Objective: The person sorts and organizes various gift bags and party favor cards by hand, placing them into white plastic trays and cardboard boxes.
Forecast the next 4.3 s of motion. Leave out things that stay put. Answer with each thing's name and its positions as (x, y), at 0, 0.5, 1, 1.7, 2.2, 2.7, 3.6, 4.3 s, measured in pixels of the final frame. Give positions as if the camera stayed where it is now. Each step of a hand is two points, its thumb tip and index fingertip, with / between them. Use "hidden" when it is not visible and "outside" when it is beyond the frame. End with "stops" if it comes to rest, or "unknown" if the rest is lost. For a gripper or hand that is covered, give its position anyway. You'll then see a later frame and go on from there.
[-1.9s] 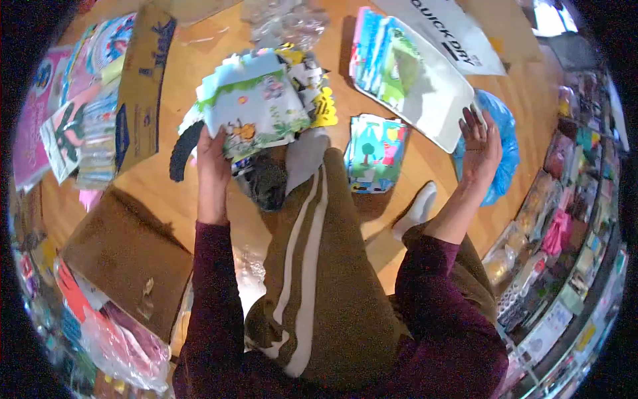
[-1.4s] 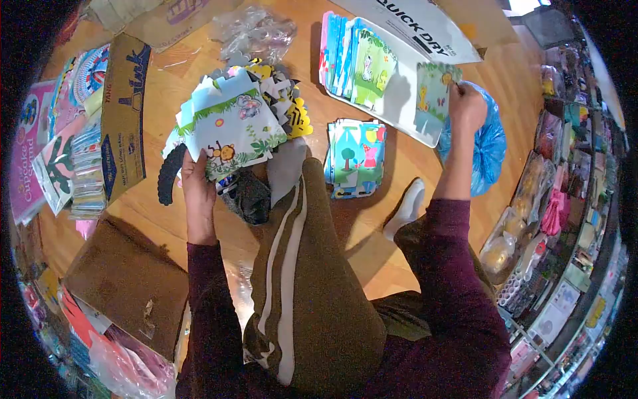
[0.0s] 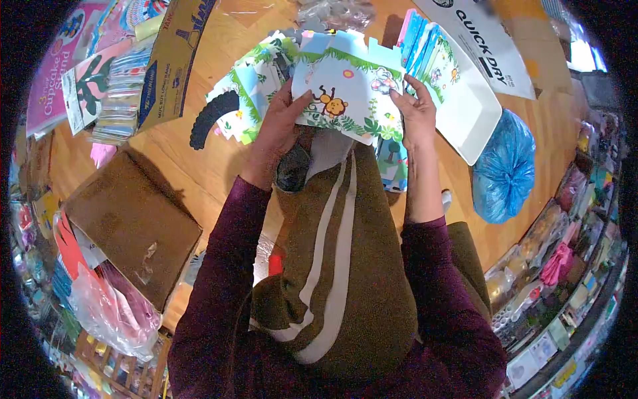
flat blue monkey-print favor box: (347, 90) (330, 94) (326, 81) (427, 58) (467, 102) (443, 73) (438, 75) (438, 75)
flat blue elephant-print favor box: hidden hidden (302, 108) (295, 91) (312, 88) (321, 88) (382, 98) (384, 138)
left hand: (310, 94)/(310, 76) (299, 105)/(295, 79) (294, 107)/(288, 83) (293, 117)/(287, 96) (290, 118)/(284, 99) (297, 117)/(288, 94) (321, 113)/(325, 93) (350, 145)/(357, 124)
right hand: (391, 91)/(402, 78) (397, 120)/(382, 96) (387, 111)/(378, 98) (468, 84)/(464, 87) (489, 89)/(494, 92) (440, 77)/(444, 77) (424, 104)/(427, 112) (418, 139)/(423, 129)

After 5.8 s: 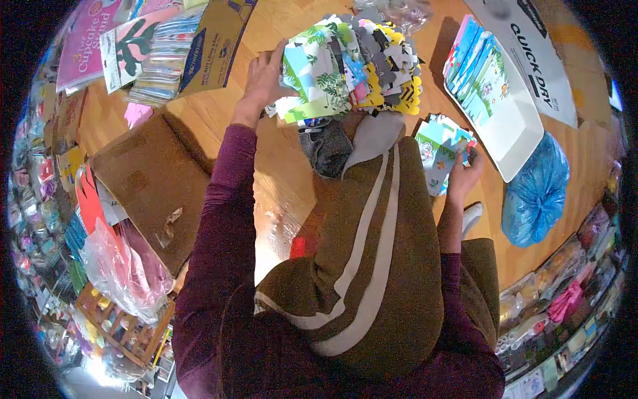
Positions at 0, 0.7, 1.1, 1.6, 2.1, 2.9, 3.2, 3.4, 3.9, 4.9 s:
flat blue elephant-print favor box: (440, 157) (461, 148) (461, 148) (461, 148) (461, 148) (461, 148) (461, 148) (461, 148) (461, 148) hidden
flat blue elephant-print favor box: (302, 88) (299, 105) (303, 110) (285, 82) (334, 82) (337, 82) (319, 81) (348, 87) (380, 101) (441, 158)
flat green giraffe-print favor box: hidden hidden hidden (323, 54) (389, 74) (398, 85) (399, 81) (405, 86) hidden hidden
left hand: (293, 92)/(285, 43) (285, 106)/(283, 82) (290, 106)/(290, 85) (266, 77)/(264, 64) (314, 80)/(316, 72) (310, 73)/(315, 64) (288, 72)/(295, 63) (321, 76)/(323, 65) (354, 78)/(351, 69) (424, 146)/(416, 146)
right hand: (458, 152)/(471, 147) (457, 148)/(469, 145) (455, 146)/(467, 140) (431, 106)/(429, 102) (396, 85)/(391, 74) (412, 92)/(409, 83) (427, 91)/(425, 81) (412, 91)/(408, 82) (400, 106)/(402, 95) (462, 160)/(469, 166)

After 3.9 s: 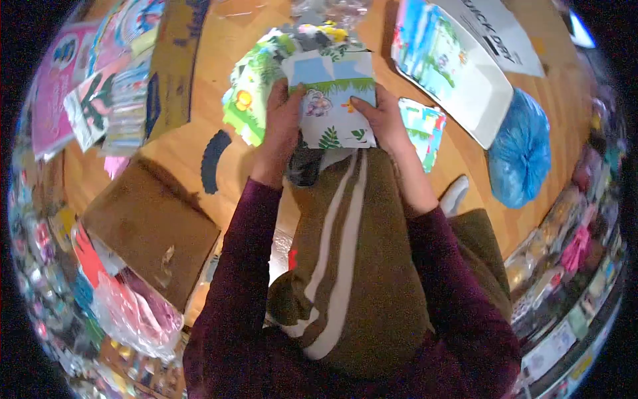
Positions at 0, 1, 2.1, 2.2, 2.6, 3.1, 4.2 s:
flat blue elephant-print favor box: (332, 102) (412, 141) (411, 135) stops
flat green lion-print favor box: (251, 95) (251, 95) (272, 93) (272, 95) (275, 94) (275, 99) (288, 129)
left hand: (303, 86)/(299, 78) (391, 134)/(384, 135) (261, 110)/(233, 77) (261, 114)/(239, 77) (259, 112)/(240, 75) (257, 113)/(241, 84) (264, 138)/(257, 118)
right hand: (354, 101)/(355, 90) (435, 137)/(444, 142) (433, 139)/(446, 135) (425, 135)/(437, 130) (412, 117)/(425, 110) (413, 120)/(421, 117) (416, 127)/(424, 122)

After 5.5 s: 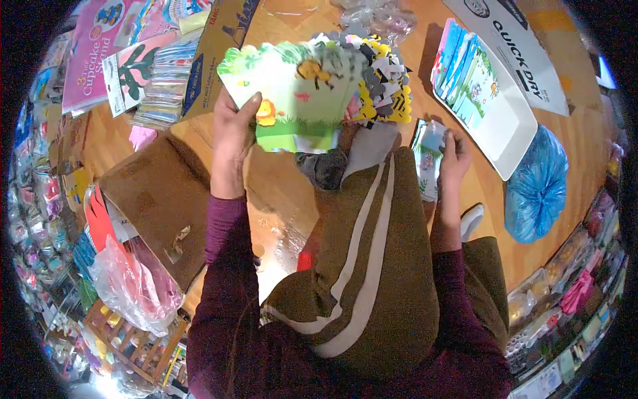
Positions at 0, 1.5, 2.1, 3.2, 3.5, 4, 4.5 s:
flat green lion-print favor box: (294, 96) (408, 112) (484, 95) stops
flat blue elephant-print favor box: hidden (288, 101) (288, 101) (302, 110) (304, 116) (323, 95) (440, 155)
left hand: (264, 94)/(257, 72) (322, 52)/(361, 48) (317, 79)/(347, 76) (299, 123)/(276, 85) (291, 117)/(272, 92) (288, 87)/(289, 86) (365, 105)/(366, 97)
right hand: (448, 135)/(446, 133) (439, 120)/(438, 108) (493, 104)/(495, 102) (467, 154)/(471, 150) (463, 143)/(464, 141) (424, 120)/(426, 115) (452, 169)/(454, 163)

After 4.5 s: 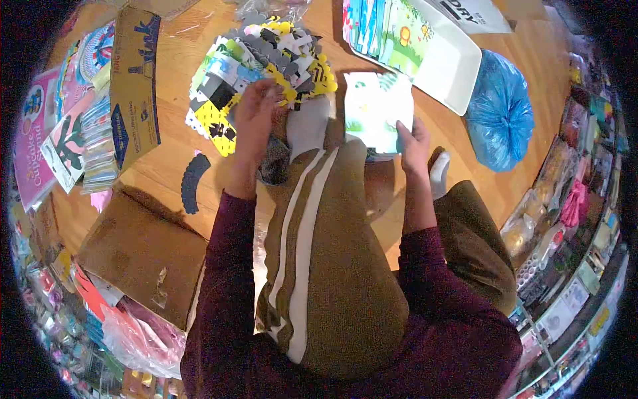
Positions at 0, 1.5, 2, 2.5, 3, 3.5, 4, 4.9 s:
left hand: (275, 91)/(276, 82) (225, 123)/(197, 121) (360, 235)/(334, 211) (516, 298)/(541, 296) (508, 279)/(533, 266) (506, 276)/(531, 263) (509, 277)/(528, 271) (513, 286)/(533, 273)
right hand: (397, 122)/(398, 115) (403, 116)/(414, 110) (465, 125)/(472, 122) (490, 158)/(493, 149) (489, 163)/(491, 153) (480, 167)/(483, 154) (475, 146)/(473, 141) (453, 137)/(452, 130)

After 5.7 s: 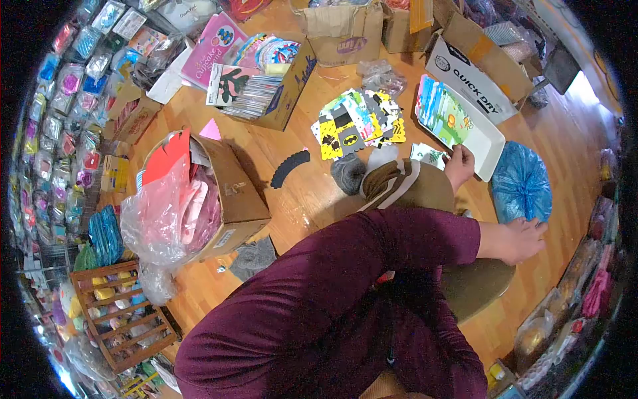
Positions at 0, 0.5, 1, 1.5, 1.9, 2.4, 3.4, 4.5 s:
left hand: (519, 258)/(534, 243) (517, 257)/(533, 242) (516, 250)/(532, 236) (522, 230)/(535, 222) (518, 228)/(532, 214) (519, 233)/(531, 222) (463, 125)/(465, 106) (370, 143)/(376, 146)
right hand: (458, 146)/(458, 145) (456, 145)/(456, 145) (468, 164)/(465, 165) (440, 157)/(432, 160) (431, 158)/(429, 164) (448, 173)/(453, 173) (473, 185)/(464, 201) (458, 177)/(452, 177)

